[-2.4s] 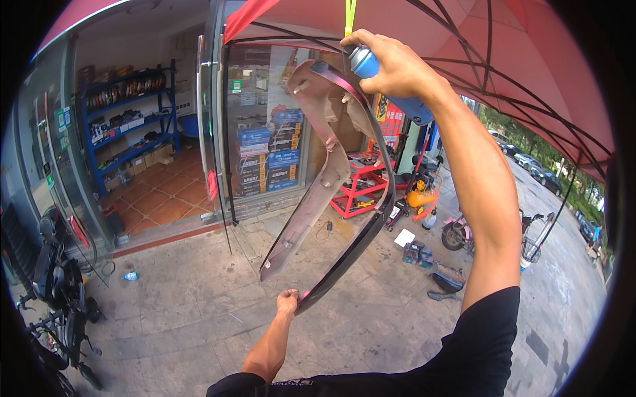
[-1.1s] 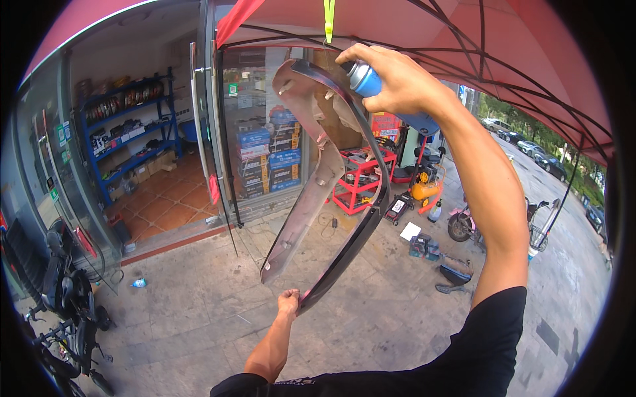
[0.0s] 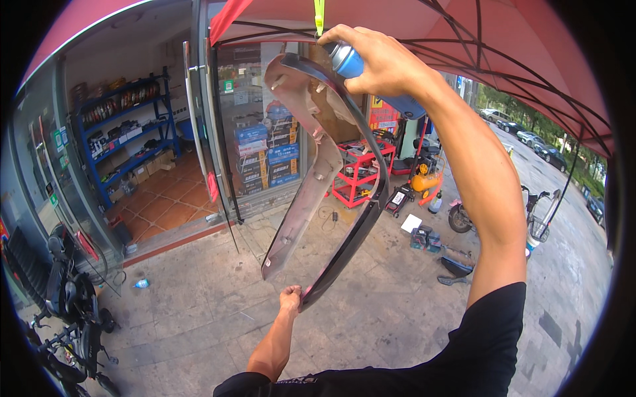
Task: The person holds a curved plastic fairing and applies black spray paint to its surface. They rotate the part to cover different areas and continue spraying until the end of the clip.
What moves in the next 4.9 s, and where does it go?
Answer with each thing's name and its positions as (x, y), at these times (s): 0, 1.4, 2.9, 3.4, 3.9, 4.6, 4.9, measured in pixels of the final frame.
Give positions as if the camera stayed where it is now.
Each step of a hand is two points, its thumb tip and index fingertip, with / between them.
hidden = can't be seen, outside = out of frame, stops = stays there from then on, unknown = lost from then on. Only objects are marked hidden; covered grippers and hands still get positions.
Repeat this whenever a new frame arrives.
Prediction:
curved black plastic fairing: (383, 179) (383, 177) (376, 183) (367, 188) (339, 193) stops
blue spray paint can: (374, 81) (342, 59) (380, 104) (398, 117) (363, 88) (368, 91) (371, 93)
left hand: (298, 288)/(300, 287) (298, 287)/(301, 287) (294, 288)/(296, 288) (286, 293)/(289, 291) (266, 297)/(271, 294) stops
right hand: (350, 81)/(324, 40) (319, 54)/(296, 20) (360, 103)/(334, 66) (384, 114)/(365, 76) (349, 84)/(333, 43) (349, 84)/(336, 42) (354, 90)/(342, 48)

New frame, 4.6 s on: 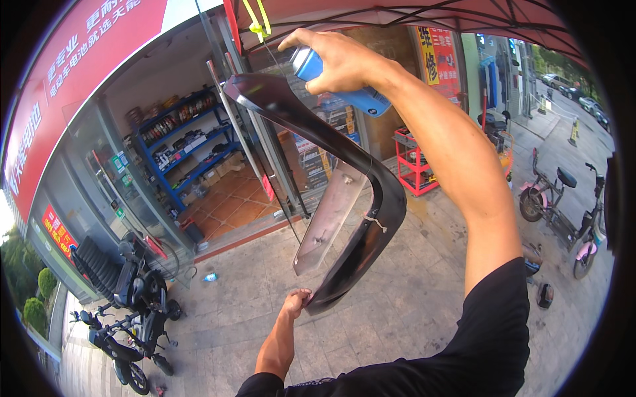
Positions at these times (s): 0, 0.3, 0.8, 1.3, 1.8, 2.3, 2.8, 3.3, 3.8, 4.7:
curved black plastic fairing: (384, 185) (386, 184) (387, 185) (389, 181) (390, 185) (391, 185) (393, 187) (397, 184) stops
blue spray paint can: (340, 83) (346, 84) (314, 80) (319, 84) (359, 114) (372, 127) (377, 133) (349, 131) (364, 149) (357, 152)
right hand: (313, 83)/(282, 44) (324, 87)/(295, 45) (290, 82)/(261, 43) (291, 89)/(261, 49) (334, 120)/(303, 78) (344, 135)/(321, 94) (355, 142)/(330, 100) (333, 136)/(296, 100) (349, 152)/(313, 119) (343, 152)/(307, 124)

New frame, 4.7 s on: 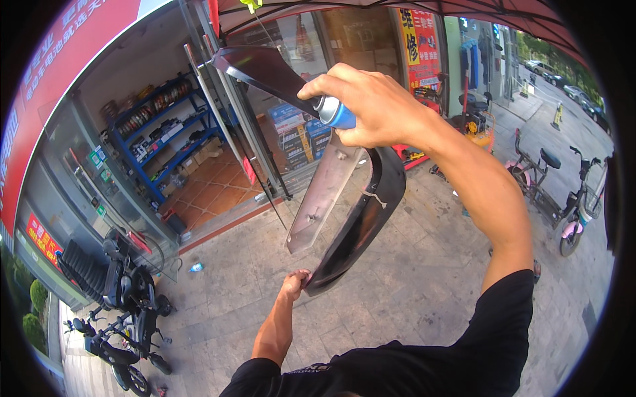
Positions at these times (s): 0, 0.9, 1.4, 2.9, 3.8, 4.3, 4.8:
curved black plastic fairing: (388, 165) (380, 164) (378, 167) (352, 179) (354, 179) (342, 186) (349, 187)
blue spray paint can: (358, 123) (363, 88) (381, 115) (403, 131) (415, 145) (404, 137) (391, 133)
left hand: (304, 275)/(310, 274) (302, 274)/(307, 273) (299, 276)/(305, 273) (294, 278)/(299, 278) stops
right hand: (342, 125)/(306, 94) (331, 91)/(306, 47) (360, 117)/(329, 79) (388, 134)/(365, 93) (399, 146)/(378, 109) (388, 140)/(366, 100) (376, 140)/(356, 100)

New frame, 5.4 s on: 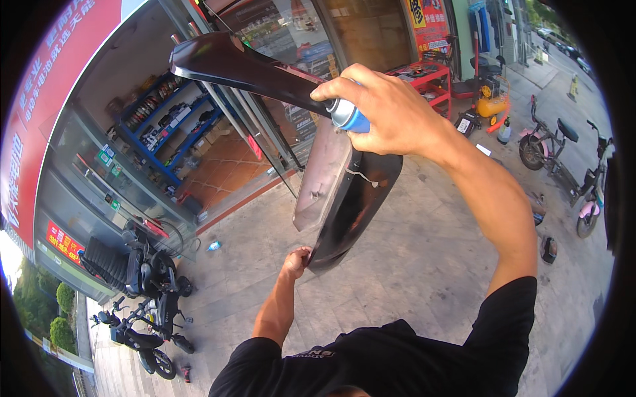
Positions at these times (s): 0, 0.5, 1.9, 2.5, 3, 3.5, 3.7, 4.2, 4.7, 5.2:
curved black plastic fairing: (372, 165) (374, 169) (371, 170) (360, 158) (349, 156) (344, 156) stops
blue spray paint can: (366, 123) (366, 130) (381, 142) (389, 139) (390, 115) (349, 87) (328, 73) (398, 110) (399, 113) (405, 117)
right hand: (357, 124)/(322, 96) (355, 131)/(320, 103) (373, 144)/(342, 114) (381, 143)/(355, 109) (373, 121)/(344, 76) (328, 95)/(294, 51) (307, 81)/(273, 38) (378, 117)/(351, 74) (382, 120)/(354, 76) (389, 124)/(364, 81)

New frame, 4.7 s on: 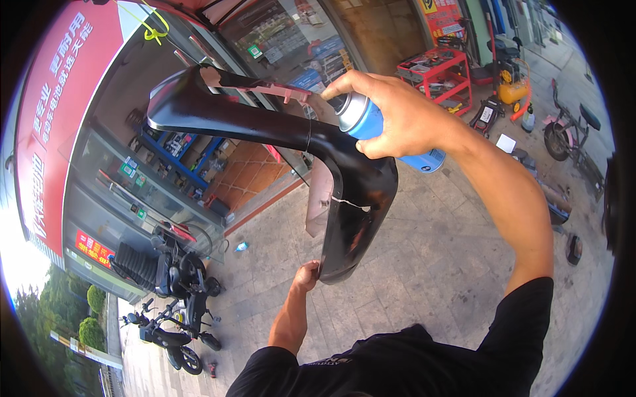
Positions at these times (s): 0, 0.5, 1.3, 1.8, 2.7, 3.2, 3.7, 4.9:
curved black plastic fairing: (356, 166) (357, 161) (365, 158) (361, 157) (371, 154) (373, 161) (376, 154) (348, 155)
blue spray paint can: (386, 132) (394, 135) (414, 144) (392, 130) (297, 104) (346, 130) (351, 124) (426, 159)
right hand: (367, 141)/(329, 95) (377, 143)/(343, 98) (395, 152)/(364, 107) (370, 136)/(334, 89) (273, 114)/(228, 74) (326, 143)/(276, 102) (329, 136)/(281, 96) (409, 165)/(388, 116)

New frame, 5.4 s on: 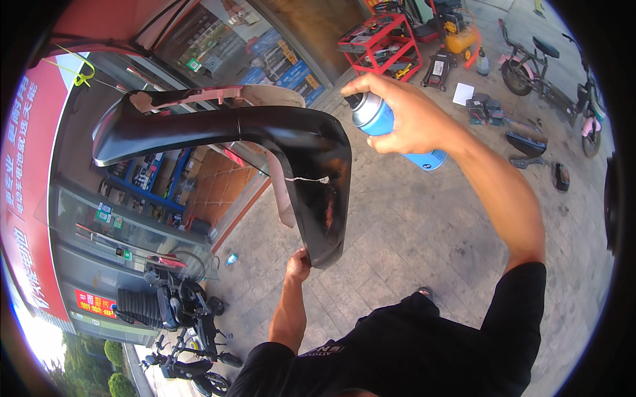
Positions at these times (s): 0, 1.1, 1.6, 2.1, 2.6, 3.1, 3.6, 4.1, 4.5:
curved black plastic fairing: (300, 139) (306, 127) (317, 110) (353, 88) (306, 125) (275, 141) (274, 143) (278, 139) (284, 130)
blue spray paint can: (394, 130) (361, 131) (357, 146) (401, 145) (401, 158) (400, 162) (397, 162) (400, 171) (395, 183)
left hand: (304, 251)/(310, 248) (307, 247)/(310, 247) (312, 246)/(317, 244) (322, 244)/(326, 242) (303, 250)/(306, 250) (294, 257)/(300, 253) (293, 260)/(301, 255) (297, 256)/(304, 254) (302, 255)/(310, 250)
right hand: (378, 138)/(350, 91) (341, 139)/(308, 91) (339, 151)/(303, 111) (383, 144)/(355, 104) (385, 161)/(376, 114) (381, 165)/(380, 119) (377, 164)/(374, 119) (380, 172)/(377, 128) (378, 187)/(377, 144)

